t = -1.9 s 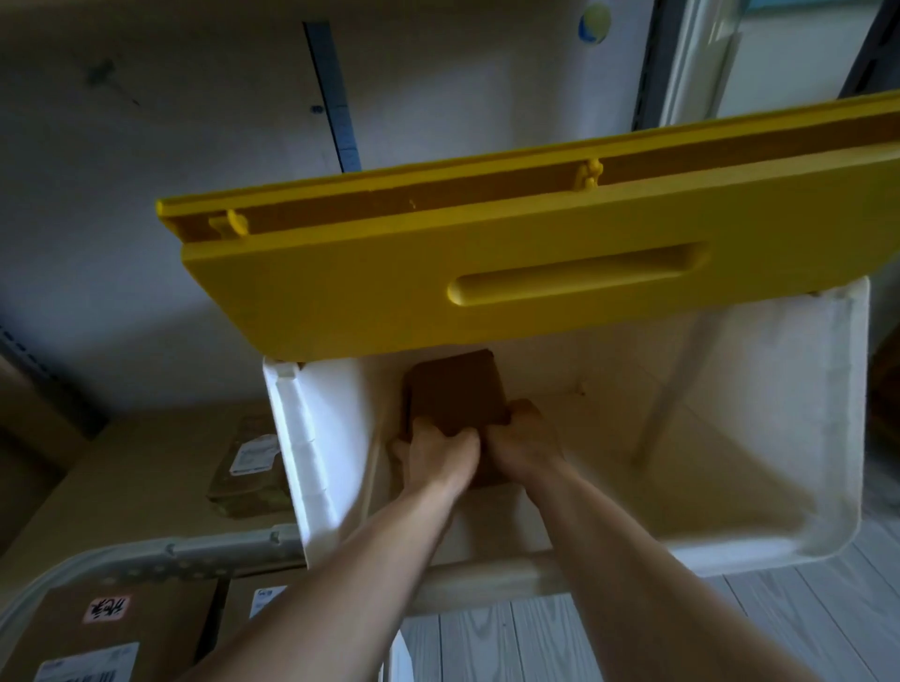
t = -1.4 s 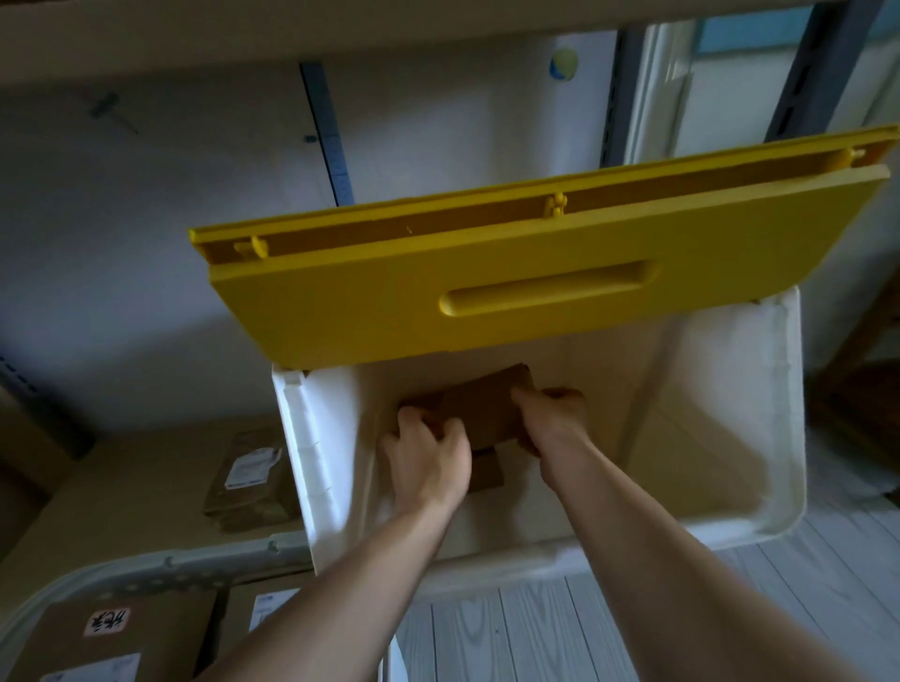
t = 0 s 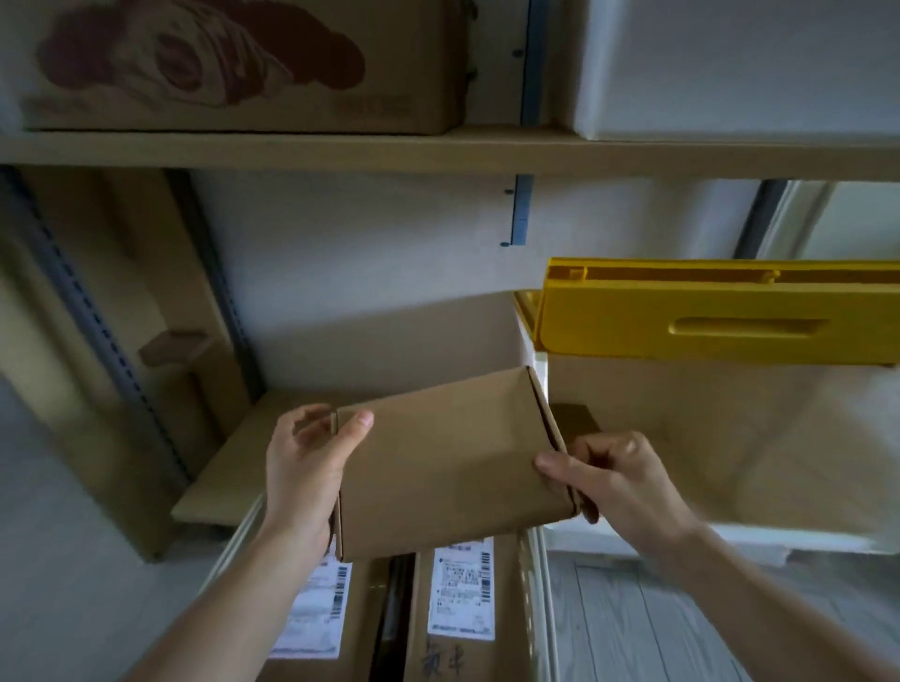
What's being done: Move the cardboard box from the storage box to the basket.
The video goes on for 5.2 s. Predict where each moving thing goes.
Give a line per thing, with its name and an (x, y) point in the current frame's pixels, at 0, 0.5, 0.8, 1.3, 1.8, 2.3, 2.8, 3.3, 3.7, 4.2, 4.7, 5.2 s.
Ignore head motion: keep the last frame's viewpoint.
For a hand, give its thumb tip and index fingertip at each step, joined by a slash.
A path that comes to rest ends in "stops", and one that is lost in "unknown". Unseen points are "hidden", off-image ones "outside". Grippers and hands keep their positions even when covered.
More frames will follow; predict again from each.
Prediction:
flat cardboard box with shipping label: (447, 464) (363, 396) (353, 382) (364, 384) (369, 387) (358, 402) (356, 390) (369, 397) (369, 383) (373, 408) (372, 416) (386, 510)
left hand: (373, 412)/(344, 404) (287, 399)/(274, 374) (266, 387)/(257, 364) (329, 403)/(287, 361) (373, 404)/(365, 360) (364, 416)/(390, 385) (302, 402)/(320, 376) (308, 400)/(323, 383) (302, 404)/(287, 382) (336, 412)/(321, 362) (329, 413)/(314, 365) (354, 495)/(343, 445)
right hand: (536, 458)/(579, 498) (460, 393)/(492, 442) (451, 363)/(456, 398) (456, 359)/(436, 360) (394, 384)/(366, 377) (381, 400)/(383, 375) (425, 376)/(446, 359) (431, 385)/(462, 334) (437, 378)/(459, 364) (418, 404)/(441, 410) (415, 410)/(439, 415) (431, 500)/(441, 463)

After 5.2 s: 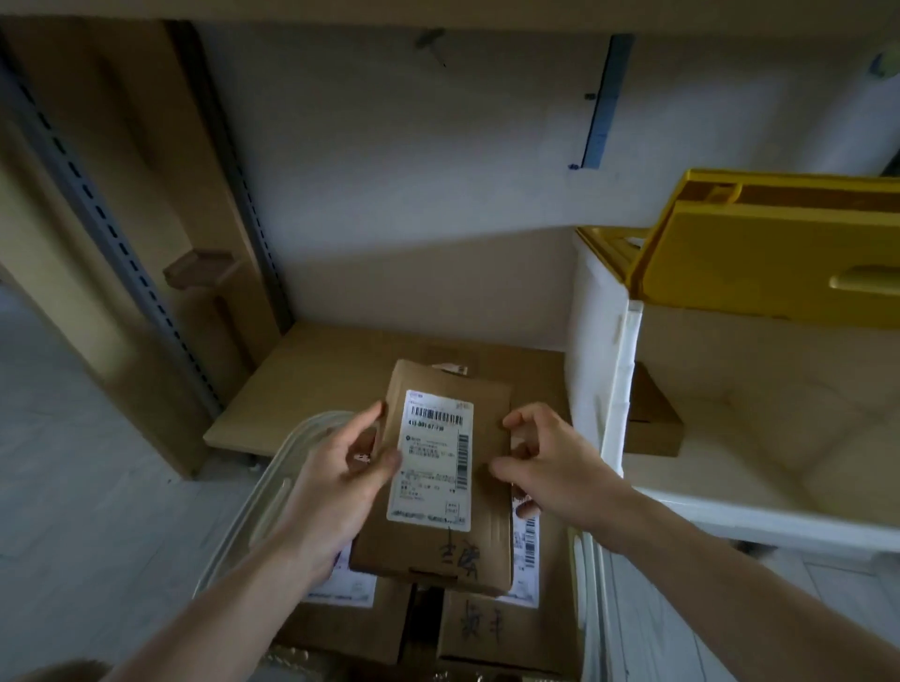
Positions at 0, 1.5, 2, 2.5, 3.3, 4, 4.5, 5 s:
flat cardboard box with shipping label: (439, 474) (517, 506) stops
flat cardboard box with shipping label: (650, 411) (650, 411) (650, 411) (650, 411) (651, 395) (697, 411) (746, 424) (792, 453)
left hand: (400, 451)/(388, 394) (483, 477)/(490, 431) (595, 453)/(597, 391) (745, 430)/(749, 375) (672, 403)/(622, 403) (670, 377)/(626, 376) (722, 397)/(671, 352) (737, 441)/(719, 358)
right hand: (487, 464)/(499, 423) (522, 505)/(506, 433) (629, 424)/(626, 381) (803, 404)/(826, 362) (685, 419)/(691, 411) (725, 398)/(735, 401) (754, 446)/(763, 418) (872, 445)/(880, 413)

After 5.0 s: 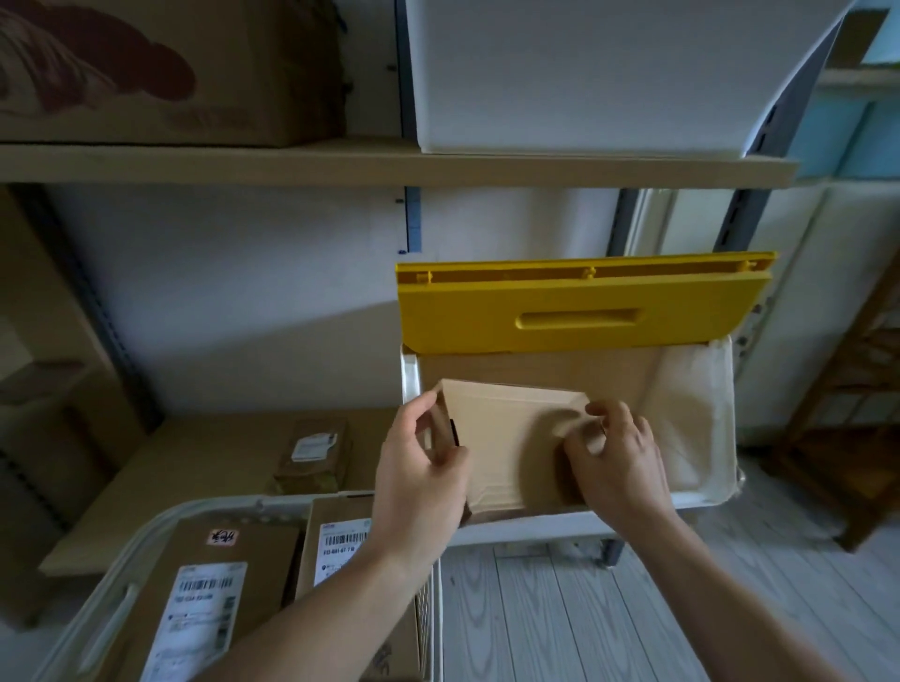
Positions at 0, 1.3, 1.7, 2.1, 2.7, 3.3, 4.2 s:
flat cardboard box with shipping label: (513, 447) (235, 448) (230, 443) (250, 424) (247, 415) (228, 453) (241, 420)
left hand: (463, 445)/(445, 387) (115, 456)/(126, 432) (114, 459)/(118, 431) (199, 450)/(178, 417) (214, 446)/(244, 392) (177, 476)/(254, 426) (123, 437)/(130, 420)
right hand: (574, 432)/(583, 408) (332, 408)/(339, 396) (318, 397)/(324, 391) (337, 380)/(309, 371) (239, 435)/(240, 402) (220, 473)/(278, 405) (320, 388)/(347, 377)

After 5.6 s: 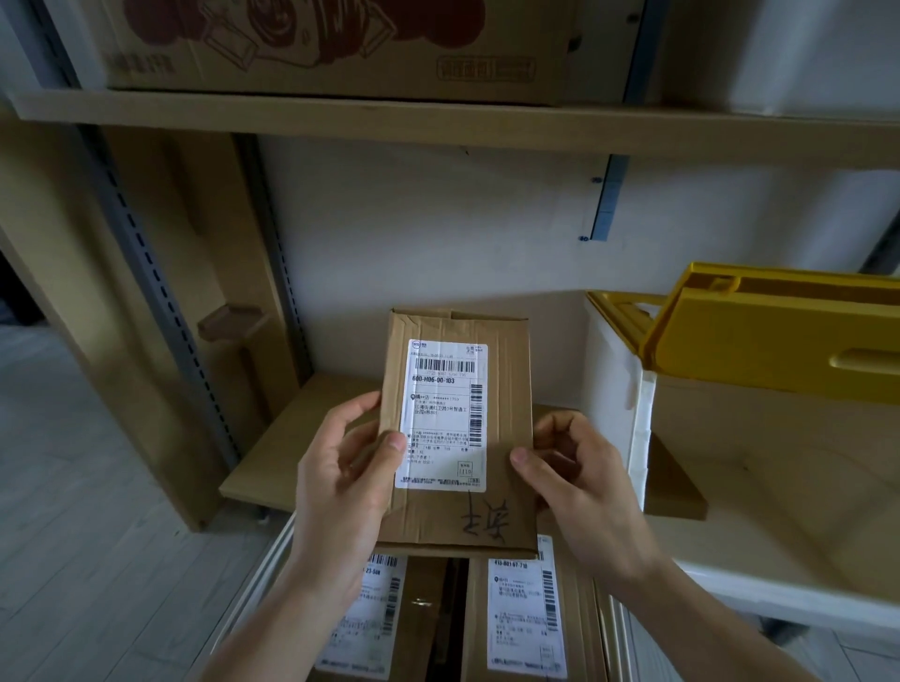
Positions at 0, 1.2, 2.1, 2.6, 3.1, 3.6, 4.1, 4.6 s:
flat cardboard box with shipping label: (457, 430) (404, 518) (408, 576) (409, 562) stops
flat cardboard box with label and handwriting: (672, 484) (672, 484) (672, 484) (672, 484) (672, 484) (672, 484) (672, 484) (687, 464)
left hand: (402, 441)/(391, 399) (357, 490)/(359, 460) (397, 524)/(388, 511) (466, 468)/(466, 429) (603, 462)/(604, 422) (745, 499)/(756, 448) (782, 483)/(797, 453) (679, 463)/(653, 456)
right hand: (513, 450)/(526, 448) (447, 536)/(445, 516) (432, 564)/(425, 546) (480, 503)/(479, 435) (627, 475)/(628, 424) (795, 513)/(810, 467) (794, 482)/(796, 460) (719, 474)/(723, 463)

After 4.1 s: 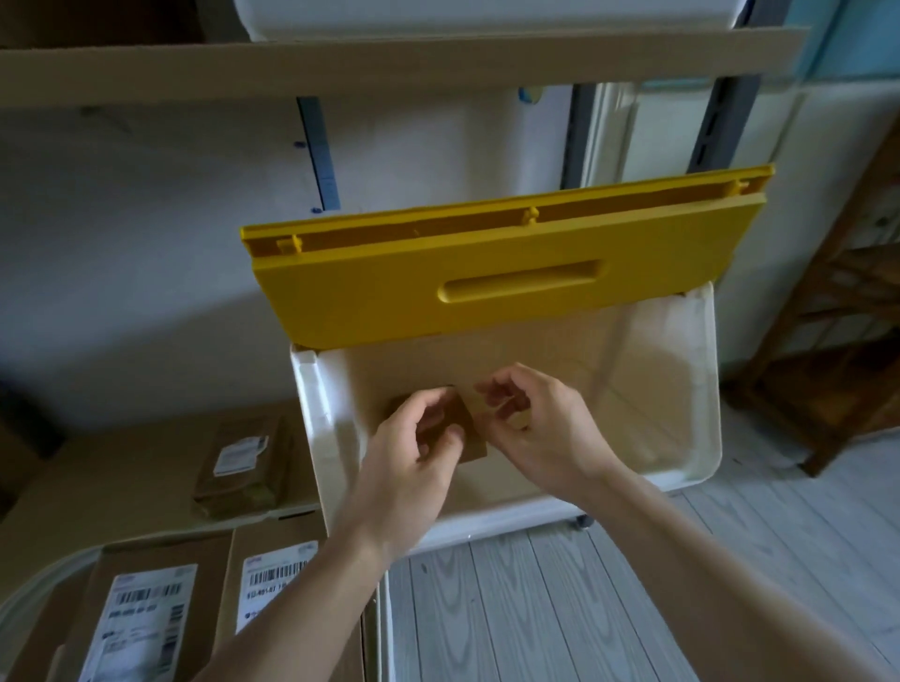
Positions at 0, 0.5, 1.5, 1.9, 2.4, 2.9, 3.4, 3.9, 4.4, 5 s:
flat cardboard box with label and handwriting: (447, 425) (439, 417) (455, 414) (482, 415) (500, 458) (389, 528) (175, 522) (60, 537) (53, 459) (82, 464)
left hand: (457, 421)/(467, 388) (434, 417)/(421, 416) (432, 412)/(422, 423) (439, 410)/(441, 422) (456, 484)/(429, 499) (289, 535)/(231, 576) (35, 511)/(27, 536) outside outside outside
right hand: (476, 414)/(478, 393) (463, 416)/(472, 403) (479, 414)/(486, 417) (505, 403)/(503, 415) (546, 412)/(558, 397) (436, 480)/(461, 356) (245, 469)/(268, 373) (115, 466)/(173, 355) (163, 418)/(202, 410) (186, 412)/(207, 389)

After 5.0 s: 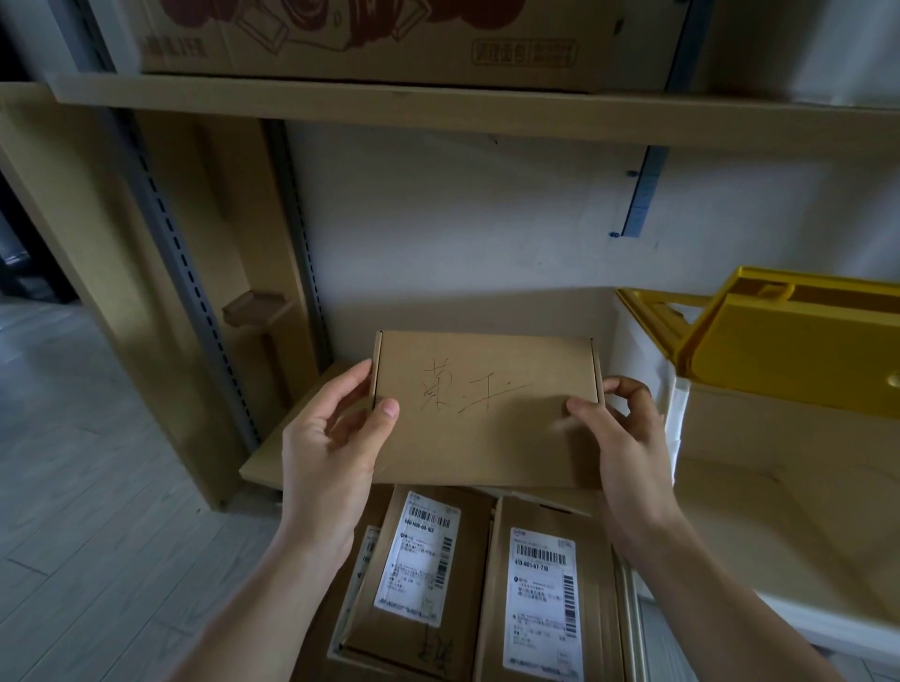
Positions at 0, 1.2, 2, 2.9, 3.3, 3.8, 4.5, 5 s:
flat cardboard box with label and handwriting: (485, 409) (481, 448) (481, 397) (446, 418) (466, 441) (440, 502) (415, 580) (420, 589)
left hand: (393, 409)/(376, 361) (474, 479)/(490, 387) (363, 400)/(364, 377) (395, 422)/(366, 402) (407, 426)/(402, 407) (397, 457)/(390, 461) (385, 535)/(379, 519) (411, 504)/(402, 477)
right hand: (571, 397)/(588, 383) (493, 463)/(491, 385) (585, 385)/(592, 387) (517, 448)/(560, 444) (523, 447)/(551, 460) (477, 521)/(502, 469) (450, 566)/(447, 559) (466, 536)/(457, 514)

